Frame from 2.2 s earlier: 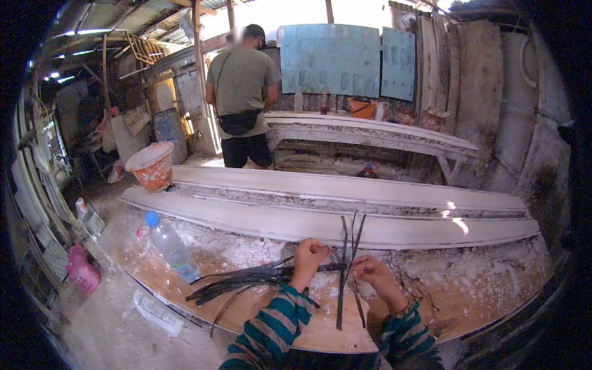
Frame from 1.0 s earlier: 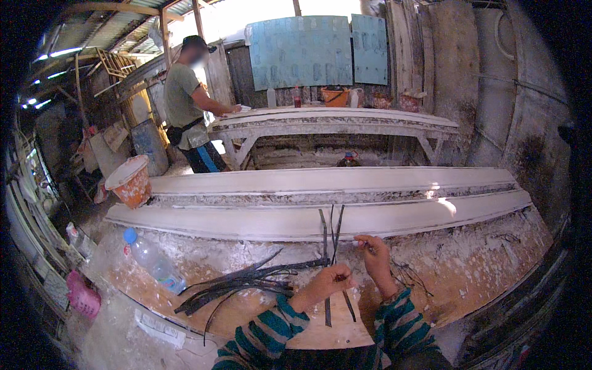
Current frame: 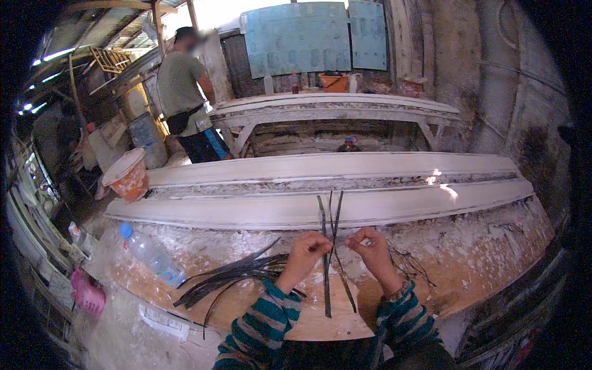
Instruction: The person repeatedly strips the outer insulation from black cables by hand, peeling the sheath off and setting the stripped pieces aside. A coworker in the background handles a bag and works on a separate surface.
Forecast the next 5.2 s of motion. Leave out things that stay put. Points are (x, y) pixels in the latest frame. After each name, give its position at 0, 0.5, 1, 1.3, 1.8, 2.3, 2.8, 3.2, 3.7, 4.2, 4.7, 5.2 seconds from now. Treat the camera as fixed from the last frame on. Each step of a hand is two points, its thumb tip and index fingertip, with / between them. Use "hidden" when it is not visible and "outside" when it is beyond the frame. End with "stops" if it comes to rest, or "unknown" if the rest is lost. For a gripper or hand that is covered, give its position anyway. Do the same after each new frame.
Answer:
thin black cable strip: (340, 243) (357, 250) (319, 239) (309, 250) (374, 210) hidden hidden hidden hidden hidden hidden hidden
black cable strip: (336, 224) (336, 224) (336, 224) (336, 224) (336, 224) (337, 224) (350, 219) (347, 234) (354, 225) (344, 212) (351, 214) (347, 212)
left hand: (329, 248)/(328, 245) (355, 273)/(352, 274) (299, 230)/(299, 229) (294, 226)/(293, 229) (322, 239)/(323, 239) (334, 256)/(324, 257) (328, 251)/(324, 248) (323, 245)/(320, 241) (307, 236)/(308, 232) (316, 240)/(316, 239) (334, 247)/(337, 247) (335, 250)/(338, 245)
right hand: (347, 245)/(353, 245) (359, 231)/(361, 231) (342, 249)/(346, 247) (325, 269)/(328, 268) (388, 226)/(390, 223) (426, 218)/(424, 219) (368, 233)/(369, 206) (369, 233)/(372, 232) (402, 211)/(398, 226) (393, 213)/(388, 211) (343, 243)/(346, 245) (341, 245)/(344, 247)

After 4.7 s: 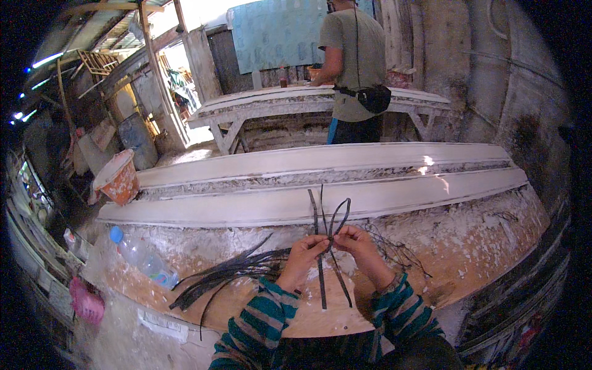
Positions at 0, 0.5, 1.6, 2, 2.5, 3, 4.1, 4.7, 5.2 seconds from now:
black cable strip: (343, 207) (338, 205) (350, 226) (350, 225) (321, 213) (320, 214) (291, 223) (317, 212) (332, 211)
left hand: (327, 241)/(330, 241) (328, 244)/(331, 239) (339, 260)/(336, 257) (337, 257)/(337, 256) (319, 240)/(323, 237) (320, 239)/(324, 237) (324, 239)/(321, 241) (325, 243)/(319, 243) (325, 241)/(323, 240)
right hand: (336, 237)/(338, 239) (334, 239)/(337, 240) (364, 229)/(357, 205) (361, 226)/(358, 205) (333, 250)/(328, 244) (333, 252)/(326, 246) (332, 243)/(330, 239) (331, 242)/(329, 245) (333, 242)/(333, 239)

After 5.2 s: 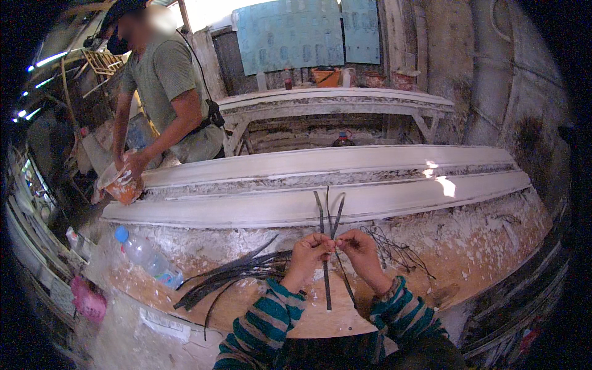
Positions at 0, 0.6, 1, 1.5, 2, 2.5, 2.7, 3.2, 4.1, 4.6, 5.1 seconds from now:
black cable strip: (338, 213) (346, 227) (346, 230) (340, 242) (348, 230) (346, 230) (344, 232) (336, 244) (332, 244) (320, 242) (331, 247)
left hand: (331, 242)/(329, 242) (332, 244)/(333, 237) (332, 243)/(325, 226) (333, 246)/(326, 230) (334, 244)/(319, 225) (331, 246)/(327, 236) (332, 244)/(327, 234) (331, 242)/(332, 241) (330, 247)/(331, 242) (307, 230)/(304, 229) (313, 230)/(311, 227)
right hand: (339, 244)/(339, 240) (342, 246)/(341, 244) (341, 245)/(343, 243) (340, 240)/(343, 242) (340, 243)/(340, 239) (339, 245)/(339, 240) (338, 246)/(340, 244) (339, 244)/(337, 243) (336, 248)/(333, 245) (331, 253)/(329, 241) (330, 254)/(332, 254)

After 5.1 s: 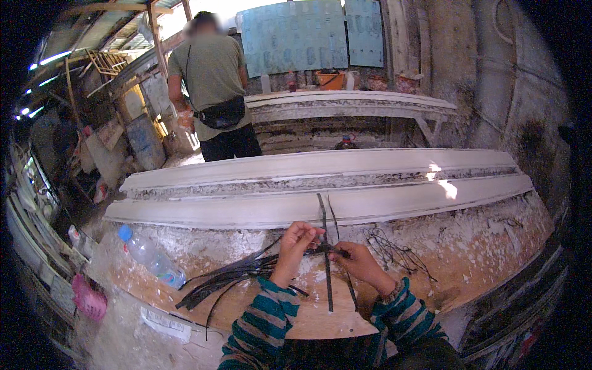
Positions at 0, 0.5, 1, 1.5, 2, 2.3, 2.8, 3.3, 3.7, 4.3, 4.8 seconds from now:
black cable strip: (333, 249) (330, 246) (328, 249) (351, 236) (338, 229) (332, 233) (356, 246) (314, 243) (331, 246) (346, 239) (319, 254)
left hand: (315, 232)/(314, 228) (324, 239)/(325, 239) (321, 239)/(323, 241) (346, 257)/(347, 238) (319, 238)/(319, 232) (317, 236)/(316, 238) (342, 268)/(336, 268) (302, 230)/(301, 232) (321, 243)/(321, 243) (328, 245)/(320, 250) (310, 235)/(309, 235)
right hand: (332, 256)/(335, 256) (333, 253)/(335, 255) (330, 258)/(335, 259) (348, 241)/(346, 240) (362, 230)/(356, 225) (350, 245)/(344, 239) (358, 233)/(364, 226) (333, 267)/(329, 264) (339, 258)/(340, 255) (359, 233)/(363, 230) (329, 280)/(327, 274)

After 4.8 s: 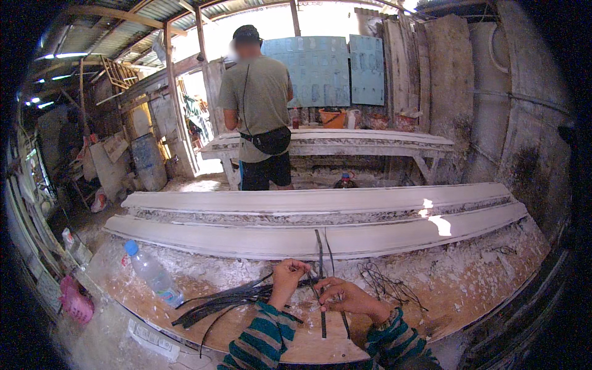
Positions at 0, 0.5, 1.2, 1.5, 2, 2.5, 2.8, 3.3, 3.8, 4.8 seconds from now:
black cable strip: (314, 285) (350, 283) (309, 285) (319, 283) (347, 278) (309, 288) (319, 286) (348, 283) (327, 272) (352, 277)
left hand: (307, 267)/(306, 267) (341, 302)/(334, 300) (304, 266)/(303, 267) (312, 270)/(312, 270) (335, 298)/(333, 298) (306, 270)/(303, 269) (314, 274)/(311, 272) (340, 298)/(338, 296) (310, 267)/(307, 269) (346, 301)/(345, 300)
right hand: (324, 309)/(322, 303) (354, 265)/(357, 263) (318, 311)/(313, 307) (326, 298)/(327, 295) (359, 265)/(362, 262) (321, 310)/(317, 305) (327, 301)/(325, 298) (353, 269)/(355, 267) (344, 277)/(344, 273) (353, 266)/(355, 262)

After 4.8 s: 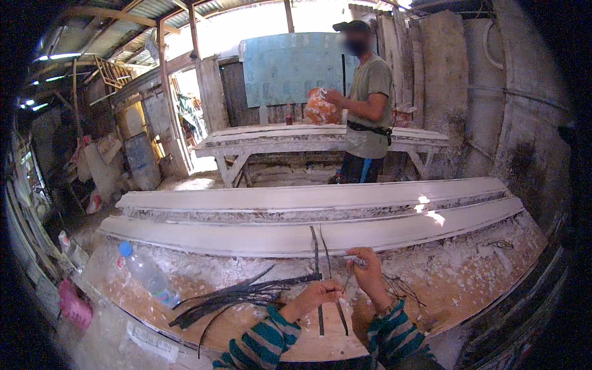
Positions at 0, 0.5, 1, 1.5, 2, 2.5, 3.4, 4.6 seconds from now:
black cable strip: (349, 274) (308, 275) (333, 273) (345, 276) (308, 282) (328, 271) (329, 266) (361, 241)
left hand: (343, 298)/(342, 297) (300, 261)/(295, 261) (329, 280)/(328, 278) (343, 296)/(341, 294) (300, 263)/(297, 263) (320, 276)/(319, 274) (310, 266)/(311, 266) (328, 278)/(330, 269)
right hand: (349, 263)/(351, 259) (323, 294)/(321, 290) (339, 273)/(343, 272) (349, 263)/(350, 260) (319, 301)/(317, 297) (336, 275)/(341, 275) (347, 266)/(349, 264) (389, 249)/(386, 257)

